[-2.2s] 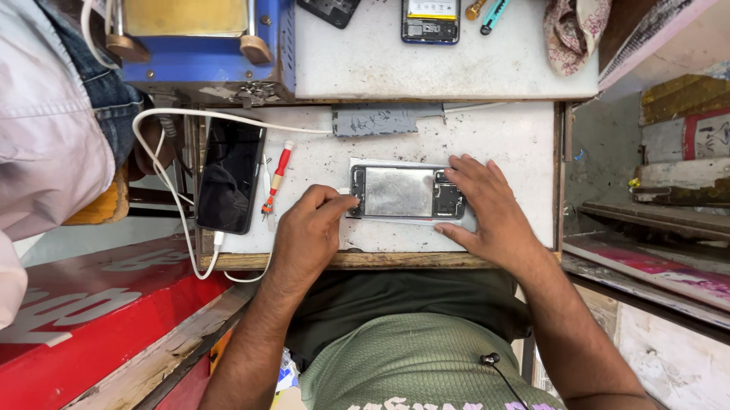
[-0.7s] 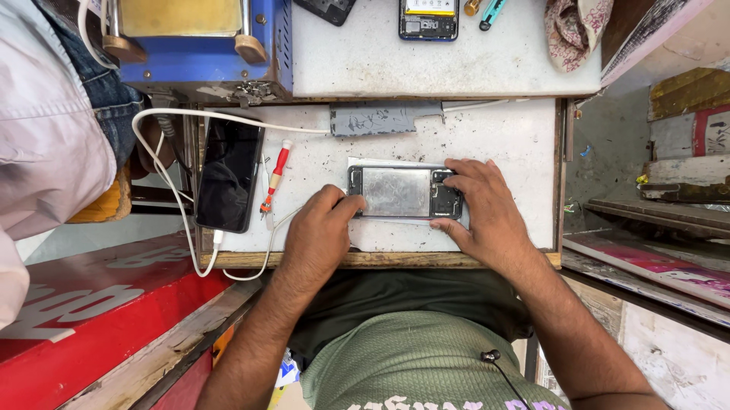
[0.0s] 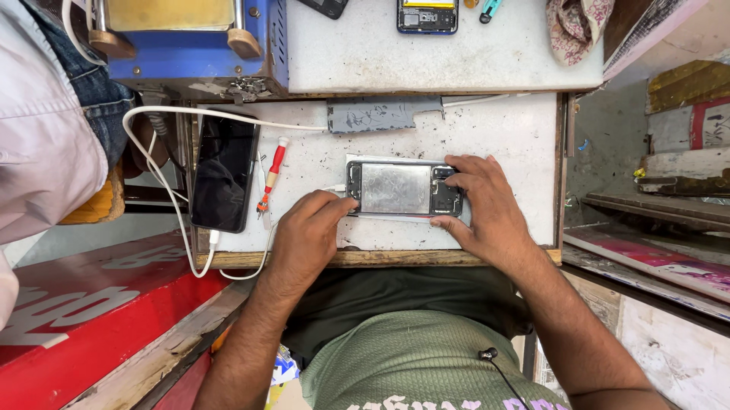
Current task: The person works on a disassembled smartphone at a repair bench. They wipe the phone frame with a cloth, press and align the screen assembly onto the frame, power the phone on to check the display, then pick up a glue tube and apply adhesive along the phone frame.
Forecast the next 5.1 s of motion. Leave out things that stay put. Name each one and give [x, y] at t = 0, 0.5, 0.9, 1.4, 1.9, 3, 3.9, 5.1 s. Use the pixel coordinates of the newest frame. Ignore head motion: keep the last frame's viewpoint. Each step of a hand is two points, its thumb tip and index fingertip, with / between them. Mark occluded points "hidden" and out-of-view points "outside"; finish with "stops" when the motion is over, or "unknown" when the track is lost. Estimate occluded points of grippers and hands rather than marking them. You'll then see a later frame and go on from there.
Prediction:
left hand: [336, 212]/[349, 199] [344, 213]/[358, 202] [339, 215]/[357, 205] [341, 216]/[359, 204] [402, 217]/[418, 204] [410, 218]/[421, 210] [396, 217]/[395, 209] [420, 218]/[421, 205]
right hand: [432, 224]/[450, 181] [433, 224]/[450, 181] [433, 225]/[451, 182] [432, 224]/[451, 181] [432, 227]/[449, 182] [431, 229]/[445, 183] [432, 227]/[433, 198] [446, 233]/[461, 180]

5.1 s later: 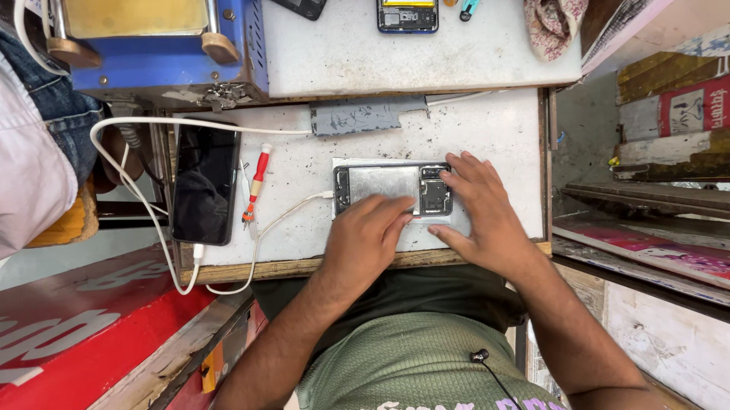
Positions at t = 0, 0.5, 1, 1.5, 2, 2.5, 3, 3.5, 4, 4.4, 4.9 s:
thin white charging cable: [260, 235] [260, 235] [260, 235] [260, 235] [260, 235] [260, 235] [260, 235] [260, 235] [260, 235] [260, 235] [262, 220]
small dark scraper blade: hidden hidden hidden hidden hidden hidden [402, 216] [390, 268] [353, 246] [324, 244] [384, 242]
left hand: [407, 217]/[407, 203] [415, 212]/[416, 204] [413, 208]/[412, 202] [412, 207]/[409, 202] [413, 209]/[410, 204] [414, 210]/[410, 207] [394, 219]/[393, 210] [383, 271]/[376, 263] [348, 252]/[341, 246] [322, 249]/[314, 243] [378, 248]/[372, 246]
right hand: [434, 229]/[445, 175] [426, 226]/[440, 175] [426, 225]/[439, 175] [425, 225]/[439, 177] [426, 224]/[440, 177] [426, 224]/[440, 178] [423, 215]/[436, 165] [400, 272]/[399, 255] [406, 230]/[403, 182] [395, 228]/[392, 169] [405, 203]/[402, 162]

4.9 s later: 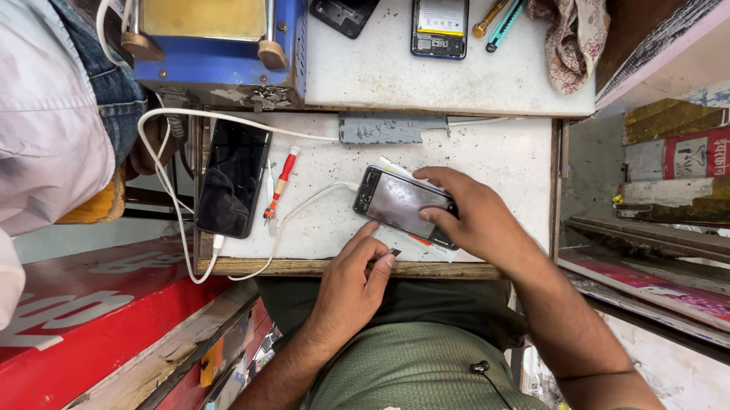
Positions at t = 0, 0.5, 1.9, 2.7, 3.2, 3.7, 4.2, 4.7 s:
disassembled phone frame with silver plate: [411, 207] [411, 210] [448, 188] [392, 198] [383, 209] stops
white card with orange label: [408, 177] [423, 174] [410, 198] [414, 215] [367, 187] [384, 236] stops
thin white charging cable: [284, 219] [294, 204] [369, 148] [384, 150] [399, 146] [418, 157] stops
small dark scraper blade: [395, 253] [395, 224] hidden [346, 184] [343, 192] [359, 190] hidden hidden
left hand: [389, 258]/[383, 256] [389, 228]/[390, 226] [322, 247]/[332, 237] [348, 190]/[347, 191] [342, 197]/[339, 186] [353, 199]/[353, 183] [368, 187]/[370, 178] [361, 185]/[363, 178]
right hand: [419, 217]/[420, 177] [432, 214]/[429, 173] [457, 203]/[452, 180] [463, 217]/[488, 171] [415, 226]/[409, 166] [408, 235]/[416, 174] [410, 241]/[410, 179] [410, 240]/[413, 189]

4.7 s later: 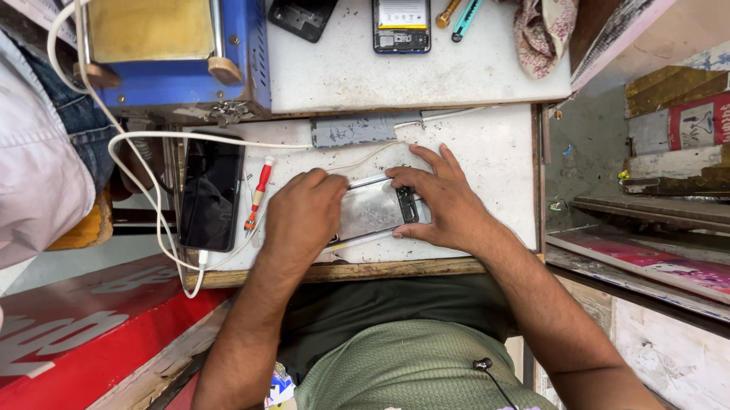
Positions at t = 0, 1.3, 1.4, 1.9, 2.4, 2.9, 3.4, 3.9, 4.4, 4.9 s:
left hand: [342, 189]/[343, 182] [366, 181]/[356, 181] [357, 184]/[353, 183] [354, 182]/[344, 186] [349, 184]/[340, 184] [353, 182]/[345, 181] [355, 183]/[347, 182] [334, 189]/[326, 190] [321, 192]/[320, 192] [376, 182]/[356, 177]

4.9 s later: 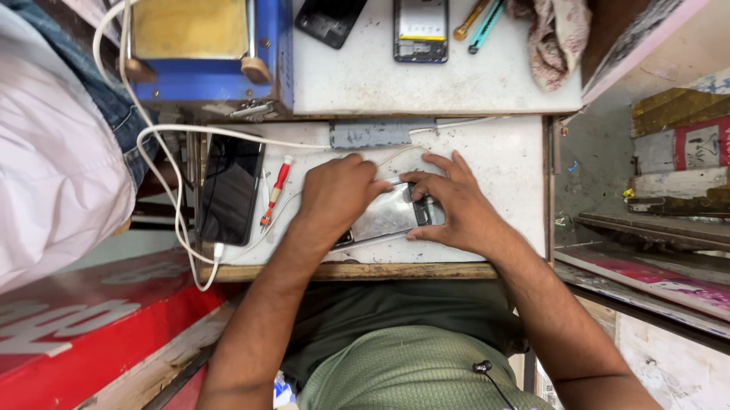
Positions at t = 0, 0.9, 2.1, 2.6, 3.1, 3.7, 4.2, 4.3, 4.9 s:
disassembled phone frame with silver plate: [378, 215] [382, 218] [383, 215] [381, 217] [376, 216] [384, 213] [402, 206] stops
white card with orange label: [378, 242] [378, 242] [378, 242] [378, 242] [378, 242] [363, 187] [361, 182] [352, 182] [352, 182]
red precision screwdriver: [276, 190] [276, 190] [276, 190] [276, 190] [276, 190] [276, 190] [276, 190] [265, 188] [291, 151]
left hand: [388, 188]/[368, 182] [406, 186]/[384, 182] [406, 174]/[376, 174] [343, 171]/[359, 169] [302, 198]/[300, 185] [302, 224]/[291, 203] [260, 248]/[242, 225] [257, 233]/[247, 218] [283, 180]/[268, 174]
right hand: [410, 242]/[418, 203] [412, 246]/[416, 190] [412, 243]/[419, 189] [412, 240]/[420, 184] [412, 242]/[420, 188] [421, 241]/[423, 188] [435, 236]/[443, 179] [435, 235]/[442, 177] [433, 222]/[439, 183]

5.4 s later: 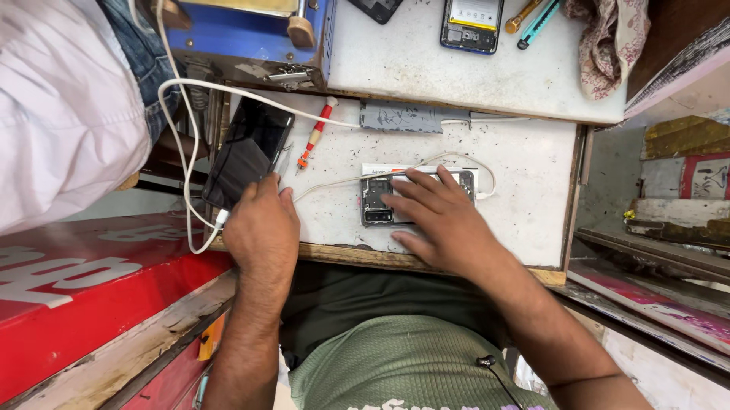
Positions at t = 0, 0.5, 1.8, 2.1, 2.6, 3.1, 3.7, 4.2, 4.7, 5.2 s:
metal tweezers: [283, 163] [313, 198] [374, 238] [349, 242] [312, 180] [301, 152] stops
left hand: [290, 192]/[273, 178] [310, 202]/[306, 191] [376, 237]/[379, 227] [359, 226]/[362, 215] [317, 173]/[318, 151] [388, 242]/[381, 184] [392, 240]/[382, 163] [393, 238]/[383, 167] [387, 239]/[377, 171] [387, 237]/[377, 168]
right hand: [398, 236]/[391, 199] [380, 233]/[382, 177] [402, 209]/[395, 170] [395, 214]/[394, 170] [394, 209]/[393, 194] [397, 206]/[397, 193] [396, 205]/[399, 190] [398, 202]/[402, 185] [398, 206]/[401, 185] [398, 201]/[396, 176]

